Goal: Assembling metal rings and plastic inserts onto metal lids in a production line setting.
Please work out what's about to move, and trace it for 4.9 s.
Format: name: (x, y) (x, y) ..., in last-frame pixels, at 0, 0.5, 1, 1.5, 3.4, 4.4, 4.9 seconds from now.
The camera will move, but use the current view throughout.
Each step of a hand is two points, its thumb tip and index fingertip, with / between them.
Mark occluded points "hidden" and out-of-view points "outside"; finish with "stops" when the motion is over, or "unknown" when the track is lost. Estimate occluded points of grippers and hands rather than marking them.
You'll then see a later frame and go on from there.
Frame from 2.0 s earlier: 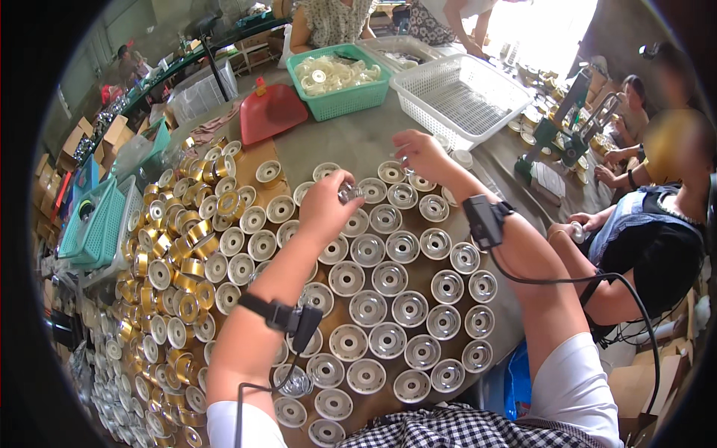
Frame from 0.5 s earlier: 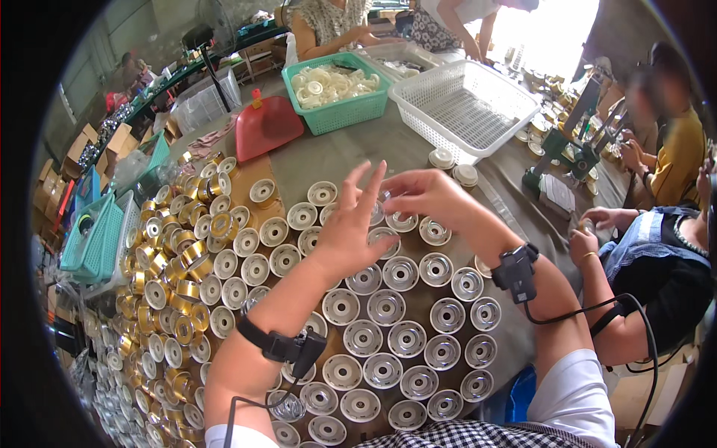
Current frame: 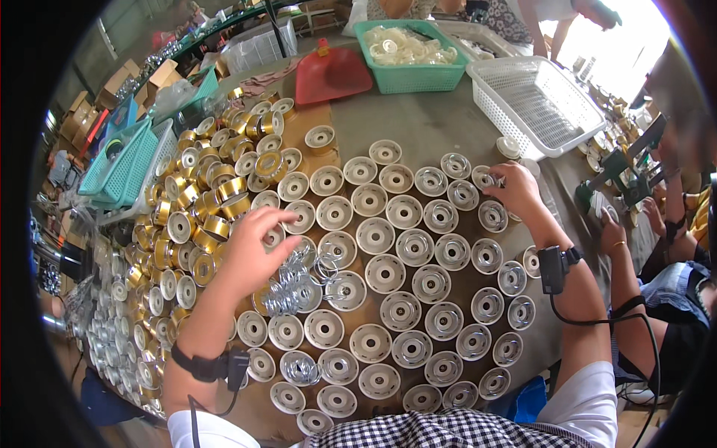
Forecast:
bunch of silver metal rings: (303, 260) (337, 259) (299, 258) (296, 258) (359, 328) hidden hidden
left hand: (294, 239)/(293, 218) (342, 270)/(334, 252) (284, 251)/(296, 235) (267, 252)/(289, 244) (345, 313)/(360, 325) (338, 312)/(324, 274) (308, 372)/(293, 348)
right hand: (486, 194)/(489, 173) (492, 185)/(498, 163) (352, 311)/(344, 281) (350, 270)/(352, 252) (403, 336)/(373, 322) (386, 288)/(381, 266) (323, 375)/(312, 346)

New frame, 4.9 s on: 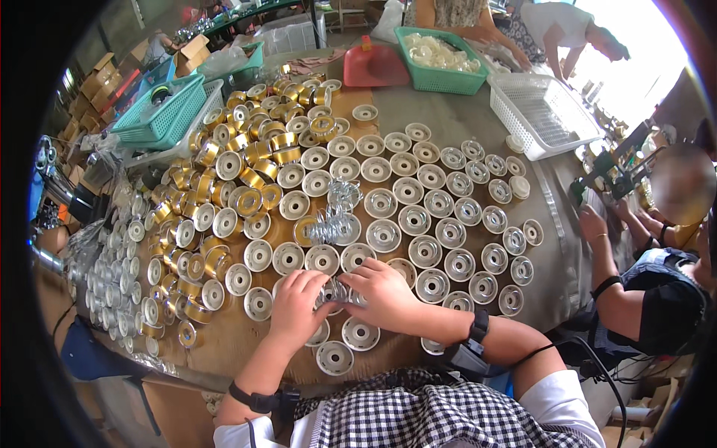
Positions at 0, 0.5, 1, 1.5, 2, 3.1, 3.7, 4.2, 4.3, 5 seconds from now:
bunch of silver metal rings: (335, 293) (375, 342) (440, 243) (443, 278) (403, 230) (449, 237) (415, 248) hidden hidden hidden
silver metal ring: hidden hidden hidden hidden (527, 168) (497, 164) (497, 164) (497, 164) (497, 164) hidden
silver metal ring: hidden hidden hidden hidden hidden hidden (448, 258) (426, 179) (424, 179) hidden
left hand: (334, 303)/(326, 275) (373, 303)/(388, 323) (419, 258)/(418, 239) (416, 262)/(428, 291) (402, 228)/(398, 216) (452, 259)/(449, 220) (400, 239)/(408, 244) (404, 204)/(401, 182) (405, 204)/(401, 184) (415, 204)/(404, 182)
right hand: (347, 308)/(342, 278) (406, 372)/(379, 356) (458, 254)/(447, 221) (480, 281)/(471, 270) (525, 179)/(528, 161) (455, 253)/(455, 223) (459, 282)/(448, 259) (428, 186)/(431, 171) (427, 188)/(428, 170) (445, 154)/(449, 127)

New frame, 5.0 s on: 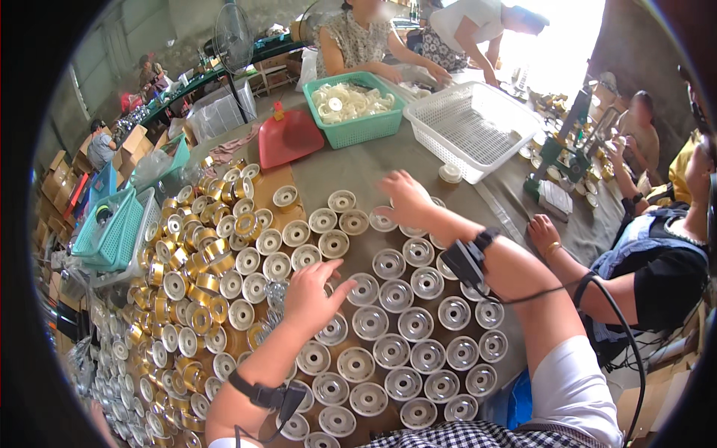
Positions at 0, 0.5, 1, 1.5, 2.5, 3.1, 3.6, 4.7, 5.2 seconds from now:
green basket of plastic inserts: (353, 109) (353, 106) (359, 124) (362, 149) stops
white plastic insert: hidden hidden hidden (388, 156) (452, 188) (482, 259) (478, 259) (484, 251) (484, 251)
white plastic insert: hidden hidden hidden hidden (346, 154) (421, 237) (459, 262) stops
left hand: (356, 287)/(340, 265) (314, 302)/(314, 284) (333, 282)/(331, 270) (348, 185)/(341, 146) (350, 159)/(347, 143) (418, 232)/(422, 220) (459, 279)/(459, 247) (469, 411)/(486, 388) (409, 423)/(413, 406)
right hand: (380, 215)/(377, 184) (359, 138)/(356, 118) (366, 163)/(357, 147) (375, 175)/(368, 156) (459, 160)/(439, 176) (473, 268)/(477, 242) (475, 265)/(478, 239) (533, 289)/(534, 290) (530, 185)/(511, 180)

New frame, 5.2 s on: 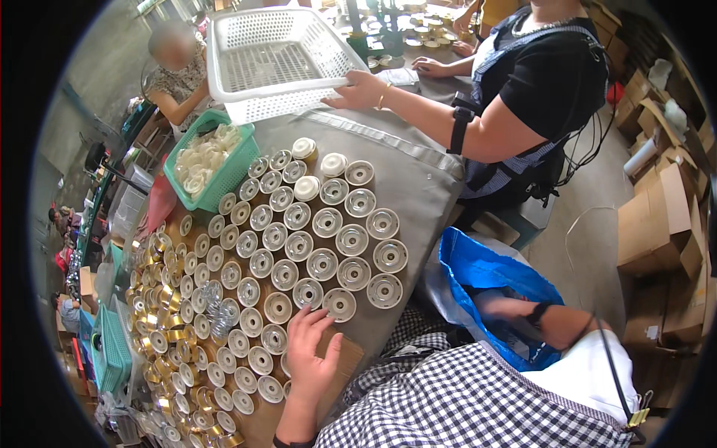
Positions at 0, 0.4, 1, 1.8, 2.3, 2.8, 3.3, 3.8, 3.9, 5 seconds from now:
silver metal ring: hidden (395, 167) (357, 176) hidden hidden hidden hidden hidden hidden hidden
white plastic insert: hidden hidden hidden hidden (352, 174) (369, 179) hidden hidden hidden hidden
white plastic insert: hidden hidden hidden (199, 173) (287, 181) (321, 184) (333, 190) (347, 176) (358, 150) hidden
left hand: (340, 337)/(331, 320) (369, 325)/(365, 306) (300, 296)/(296, 285) (221, 183)/(213, 187) (273, 178)/(281, 174) (322, 183)/(324, 172) (294, 179)/(290, 170) (309, 209)/(303, 181) (310, 212)/(307, 184) (242, 160)/(232, 152)
right hand: (344, 90)/(324, 98) (400, 180)/(397, 175) (366, 181)/(361, 178) (234, 161)/(229, 164) (355, 158)/(353, 162) (377, 164)/(376, 161) (335, 201)/(327, 174) (354, 189)/(342, 167) (361, 164)/(351, 142) (274, 138)/(261, 135)

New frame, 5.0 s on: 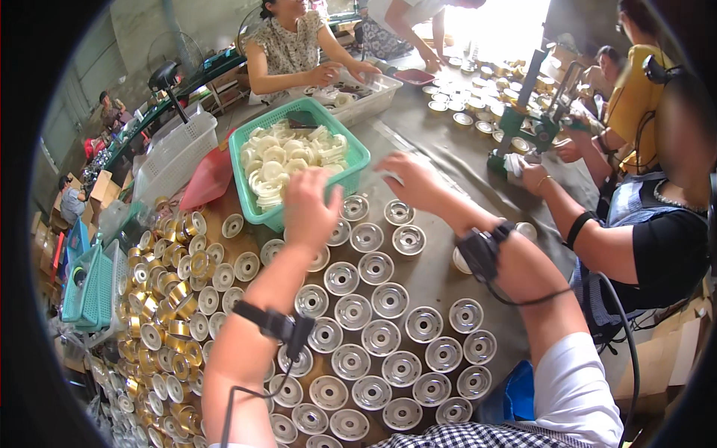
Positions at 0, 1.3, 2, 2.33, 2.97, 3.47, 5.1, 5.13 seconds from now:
white plastic insert: hidden (363, 225) (387, 236) (381, 238) (382, 242) (390, 239) hidden hidden
white plastic insert: hidden (402, 210) (413, 207) stops
white plastic insert: hidden hidden hidden (347, 130) (409, 245) (418, 245) (423, 232) (423, 232)
left hand: (342, 192)/(333, 175) (369, 241)/(361, 205) (391, 246)/(379, 219) (388, 250)/(375, 222) (384, 255)/(379, 229) (393, 253)/(388, 228) (305, 208)/(284, 201) (305, 209)/(284, 200)
right hand: (388, 180)/(374, 168) (397, 219)/(402, 199) (345, 148)/(333, 139) (344, 152)/(339, 119) (417, 261)/(407, 235) (425, 261)/(413, 237) (343, 208)/(350, 189) (343, 209)/(350, 191)

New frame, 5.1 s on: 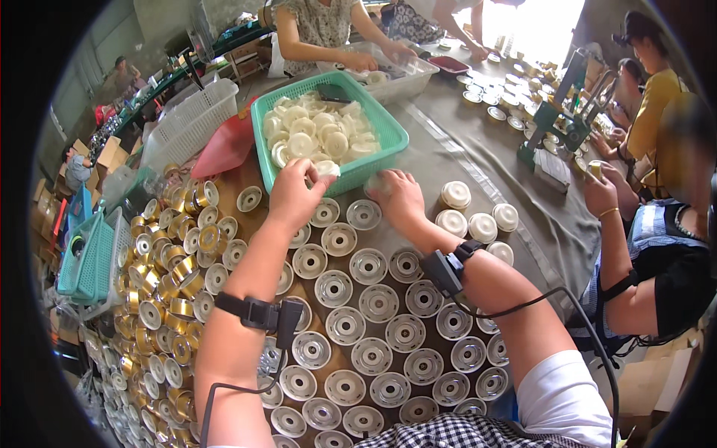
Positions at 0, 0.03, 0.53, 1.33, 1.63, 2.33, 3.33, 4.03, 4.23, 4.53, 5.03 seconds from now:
green basket of plastic inserts: (327, 132) (327, 132) (327, 132) (327, 132) (327, 132) (327, 132) (327, 132) (325, 139) (328, 146) (331, 166) (326, 169)
white plastic insert: (326, 171) (325, 171) (362, 214) (427, 217) (427, 217) (427, 217) (427, 217) (427, 217) (427, 217) (427, 217) hidden
white plastic insert: (376, 186) (376, 186) (421, 205) hidden hidden hidden hidden hidden hidden hidden hidden
white plastic insert: hidden hidden hidden hidden hidden (275, 175) (325, 257) hidden hidden hidden hidden
white plastic insert: hidden hidden hidden hidden (353, 129) (396, 265) (366, 261) (428, 234) (429, 233) (428, 233) hidden
left hand: (332, 185)/(310, 176) (333, 186)/(310, 175) (364, 228)/(363, 203) (328, 162)/(315, 147) (311, 174)/(302, 163) (254, 166)/(256, 156) (337, 252)/(337, 248) (309, 191)/(310, 179) (312, 203)/(314, 196) (322, 240)/(323, 230) (340, 211)/(334, 198)
right hand: (370, 190)/(380, 170) (370, 191)/(379, 172) (424, 216)/(420, 198) (358, 138)/(364, 121) (344, 130)/(355, 123) (395, 281)/(378, 248) (368, 278)/(351, 250) (436, 245)/(423, 218) (437, 244)/(424, 216) (435, 243)/(424, 218) (364, 203)/(380, 181)

